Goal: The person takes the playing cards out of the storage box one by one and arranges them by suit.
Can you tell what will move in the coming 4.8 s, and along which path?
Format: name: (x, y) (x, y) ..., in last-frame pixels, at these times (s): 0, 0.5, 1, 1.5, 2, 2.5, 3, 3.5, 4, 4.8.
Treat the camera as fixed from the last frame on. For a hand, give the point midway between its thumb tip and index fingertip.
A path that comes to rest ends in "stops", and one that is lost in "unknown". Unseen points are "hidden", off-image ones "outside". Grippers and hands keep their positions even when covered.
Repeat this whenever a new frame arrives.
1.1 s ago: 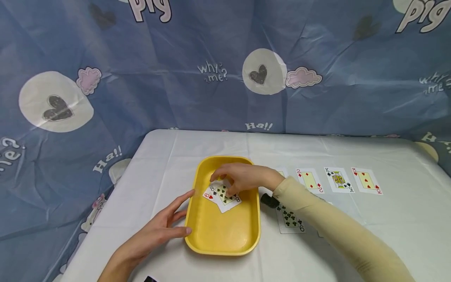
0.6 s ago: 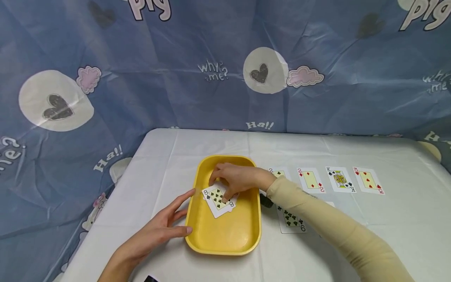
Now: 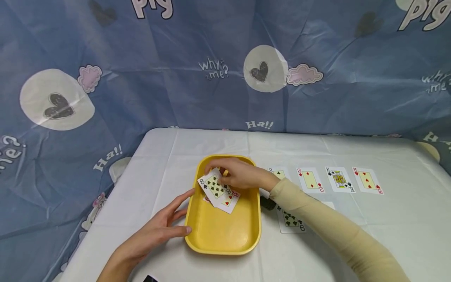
eight of spades card: (215, 186) (231, 164) (293, 172) (348, 195) (355, 212) stops
six of hearts card: (222, 198) (222, 198) (222, 198) (222, 198) (222, 198) (222, 198) (222, 198) (221, 193) (217, 196) (215, 166)
left hand: (191, 208) (191, 205) (189, 199) stops
right hand: (207, 178) (229, 153) (291, 159) (343, 181) (349, 199) (307, 180) (236, 184) (213, 185) (210, 194) (209, 159)

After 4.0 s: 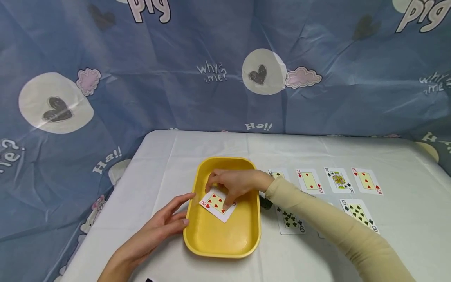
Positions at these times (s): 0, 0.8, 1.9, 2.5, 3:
six of hearts card: (218, 204) (215, 172) (280, 175) (338, 182) (387, 198)
right hand: (210, 201) (209, 165) (276, 166) (332, 170) (378, 186)

